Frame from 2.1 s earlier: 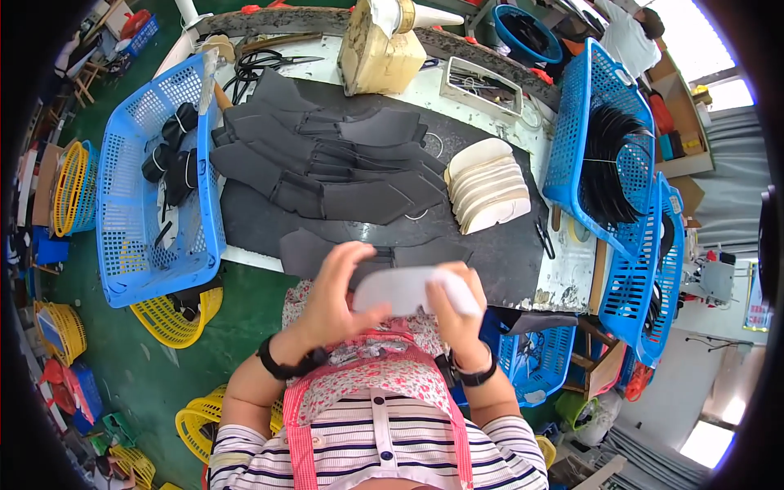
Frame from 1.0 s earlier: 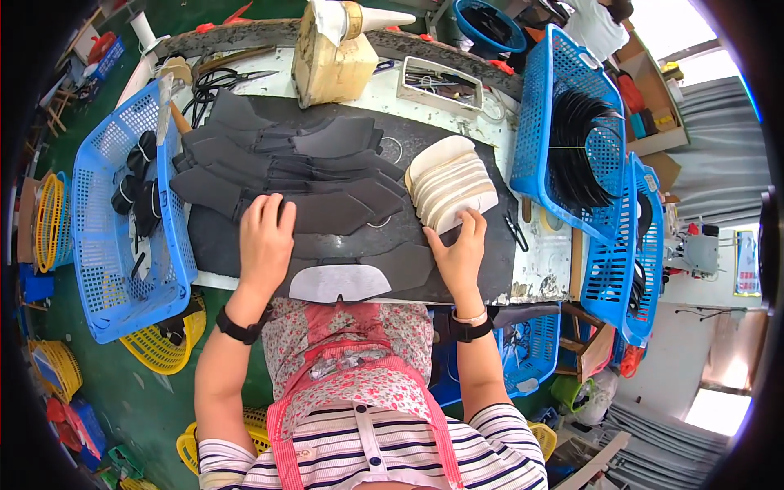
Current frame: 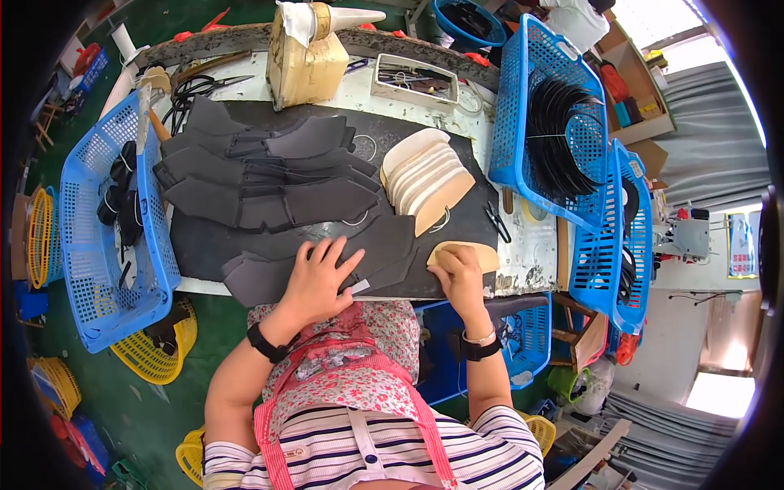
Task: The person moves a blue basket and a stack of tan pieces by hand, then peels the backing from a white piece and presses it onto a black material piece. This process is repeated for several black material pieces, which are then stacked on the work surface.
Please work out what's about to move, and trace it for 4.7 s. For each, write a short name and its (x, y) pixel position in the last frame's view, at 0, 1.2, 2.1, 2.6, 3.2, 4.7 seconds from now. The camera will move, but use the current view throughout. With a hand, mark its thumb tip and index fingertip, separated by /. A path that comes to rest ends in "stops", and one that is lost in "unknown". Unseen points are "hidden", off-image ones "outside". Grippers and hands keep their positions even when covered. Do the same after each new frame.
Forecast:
white adhesive piece: hidden hidden (412, 296) (408, 330) (383, 329) (346, 283)
left hand: (346, 291)/(357, 254) (431, 310)/(428, 294) (411, 334)/(408, 330) (392, 337)/(389, 337) (378, 359)/(372, 322) (252, 244)/(262, 218)
right hand: (441, 264)/(445, 253) (449, 265)/(448, 258) (416, 326)/(415, 317) (469, 295)/(468, 291) (383, 336)/(388, 317) (434, 267)/(441, 262)

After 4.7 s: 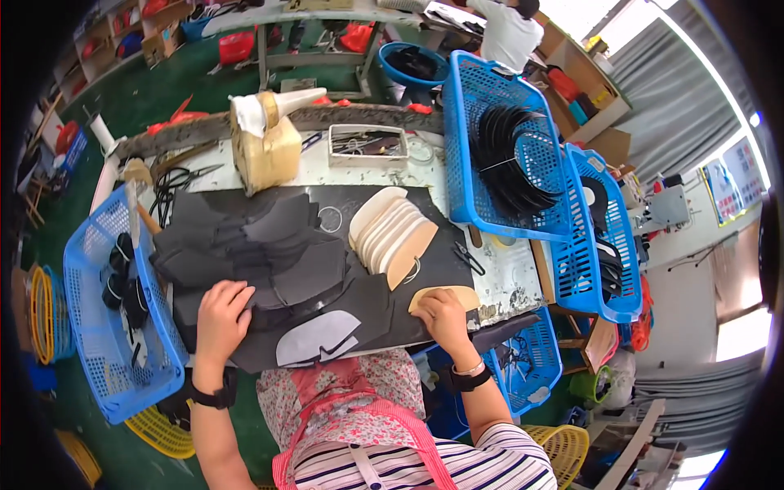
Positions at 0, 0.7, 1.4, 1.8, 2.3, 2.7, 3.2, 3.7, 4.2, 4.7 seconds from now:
white adhesive piece: hidden hidden (378, 321) (373, 326) (399, 361) (369, 365) (303, 334) (322, 343) stops
black material piece: (270, 284) (306, 326) stops
left hand: (248, 318)/(252, 294) (415, 347)/(421, 322) (381, 336)/(380, 334) (383, 336)/(377, 333) (365, 361)/(377, 356) (381, 403)/(380, 368) (299, 340)/(290, 347) (267, 313)/(267, 290) (263, 310)/(268, 278) (265, 323)/(266, 286)
right hand: (417, 311)/(423, 305) (428, 308)/(428, 301) (390, 343)/(387, 338) (381, 341)/(382, 332) (479, 321)/(472, 320) (389, 371)/(393, 359) (326, 326)/(335, 321) (376, 310)/(392, 303) (422, 311)/(428, 300) (426, 311)/(426, 304)

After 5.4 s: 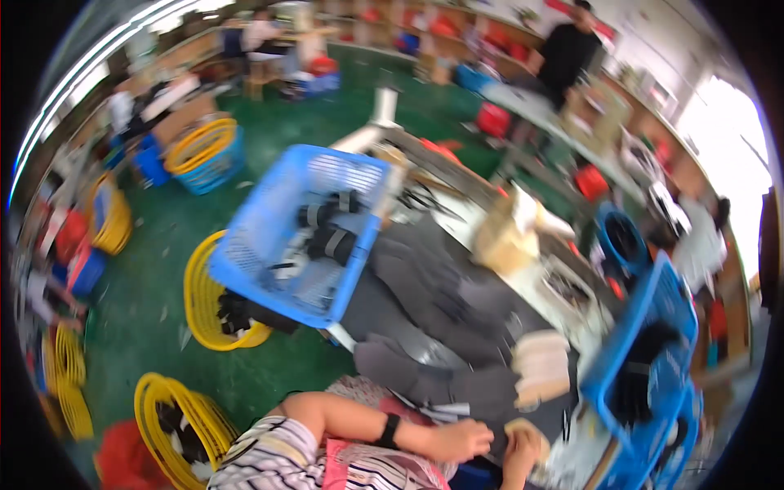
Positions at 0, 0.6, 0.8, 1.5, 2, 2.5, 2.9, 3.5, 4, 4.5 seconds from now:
white adhesive piece: hidden hidden hidden hidden (469, 461) (458, 444) (432, 388) (456, 390) stops
black material piece: hidden hidden hidden hidden (433, 319) (433, 319) (433, 319) (433, 319) (431, 333) (449, 362)
left hand: (475, 456)/(479, 450) (505, 453)/(518, 438) (520, 447)/(516, 443) (500, 439)/(498, 438) (442, 448)/(452, 453) (443, 470)/(458, 457) (417, 384)/(404, 384) (423, 322)/(437, 306) (411, 317)/(422, 309) (432, 379)/(444, 361)
right hand: (513, 434)/(516, 432) (543, 431)/(546, 425) (539, 445)/(537, 438) (510, 437)/(507, 431) (539, 487)/(537, 484) (456, 454)/(469, 443) (445, 389)/(452, 389) (495, 415)/(509, 417) (507, 434)/(515, 431) (507, 438)/(511, 434)

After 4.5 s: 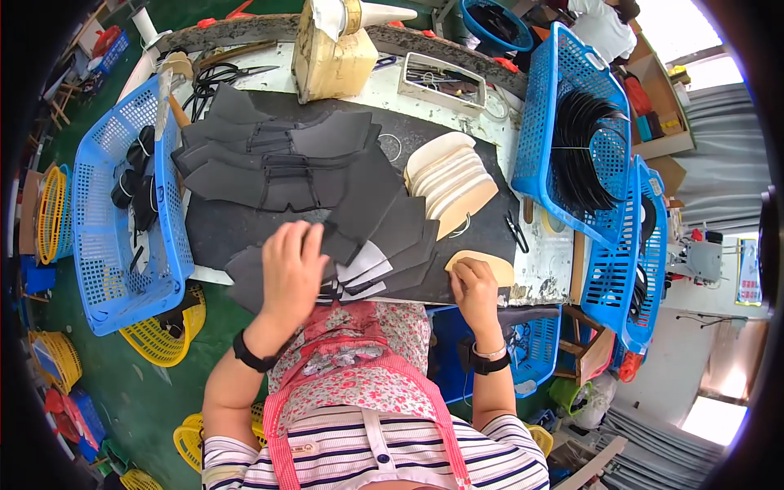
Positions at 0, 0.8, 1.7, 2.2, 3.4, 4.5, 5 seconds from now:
white adhesive piece: hidden (413, 306) (398, 307) (409, 317) (436, 289) (365, 281) (332, 269)
black material piece: (328, 235) (320, 250) stops
left hand: (326, 262)/(323, 236) (422, 294)/(418, 298) (412, 310)/(411, 312) (419, 337)/(410, 326) (429, 296)/(422, 297) (358, 282)/(355, 272) (324, 268)/(310, 274)
right hand: (454, 275)/(456, 269) (422, 307)/(419, 299) (425, 313)/(421, 304) (429, 328)/(427, 319) (466, 271)/(468, 263) (440, 262)/(432, 238) (361, 259)/(373, 254)

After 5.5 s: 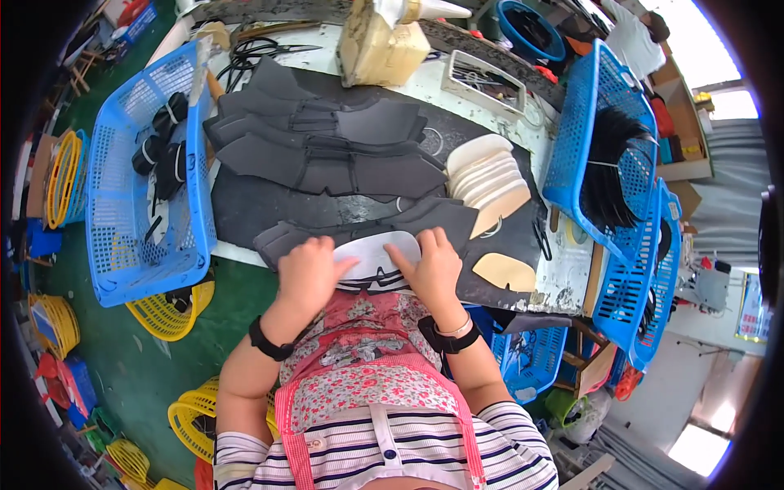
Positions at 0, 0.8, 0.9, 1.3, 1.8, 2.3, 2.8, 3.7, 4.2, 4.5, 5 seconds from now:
white adhesive piece: (375, 255) (413, 262) (413, 262) (413, 262) (413, 262) (413, 262) (413, 262) hidden hidden hidden hidden
white adhesive piece: hidden hidden hidden (485, 276) (463, 280) (435, 322) (431, 292) (362, 247) (362, 247) (362, 247) hidden
black material piece: (328, 173) (358, 226) (369, 236) (372, 239) (372, 239) (372, 239) (372, 239) (372, 239) (372, 239) hidden hidden
black material piece: hidden (326, 175) (326, 175) (326, 175) (326, 175) (326, 175) (326, 175) (326, 175) (326, 179) (363, 242) (362, 236)
left hand: (335, 259)/(321, 252) (347, 265)/(361, 233) (369, 274)/(368, 240) (459, 304)/(454, 299) (443, 312)/(434, 312) (392, 318)/(392, 324) (400, 320)/(399, 274) (313, 233)/(303, 212) (314, 200)/(334, 166) (361, 282)/(372, 247) (476, 305)/(483, 284)
right hand: (400, 245)/(418, 243) (476, 272)/(481, 268) (475, 271)/(481, 265) (469, 299)/(472, 293) (442, 315)/(446, 306) (530, 315)/(528, 310) (424, 303)/(433, 290) (416, 245)/(435, 248) (476, 277)/(484, 271) (481, 278)/(485, 274) (499, 284)/(504, 275)

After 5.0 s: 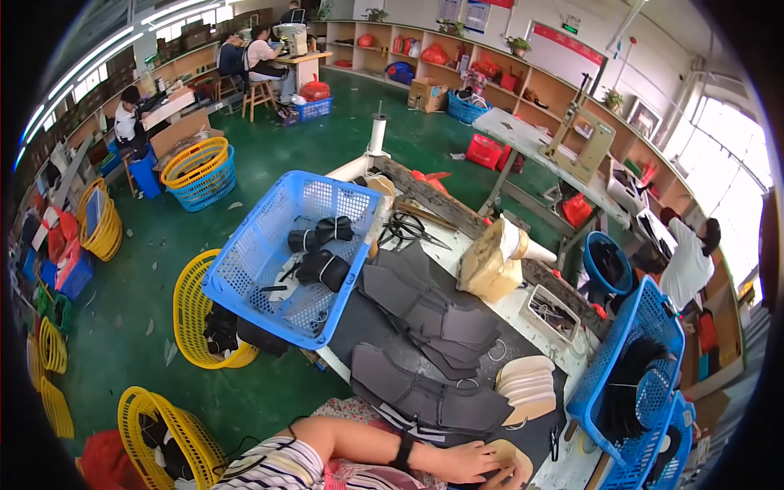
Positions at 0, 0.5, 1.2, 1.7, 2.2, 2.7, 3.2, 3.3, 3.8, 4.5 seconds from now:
white adhesive piece: hidden hidden (492, 440) (466, 475) (457, 440) (417, 402) stops
black material piece: (426, 315) (426, 315) (426, 315) (426, 315) (426, 315) (426, 315) (426, 315) (423, 309) (418, 324) (419, 330)
left hand: (481, 479)/(494, 465) (482, 461)/(476, 464) (477, 464)/(469, 463) (441, 462)/(441, 464) (440, 435)/(443, 412) (406, 396)/(393, 391) (410, 329)/(420, 312) (405, 324)/(420, 309) (411, 339)/(424, 323) (421, 352)/(435, 336)
right hand: (507, 464)/(514, 460) (481, 464)/(486, 457) (479, 464)/(482, 458) outside (457, 444)/(464, 444) (427, 406)/(436, 409) (476, 436)/(490, 438) (484, 449)/(501, 444) (495, 452)/(499, 448) (494, 447)/(498, 442)

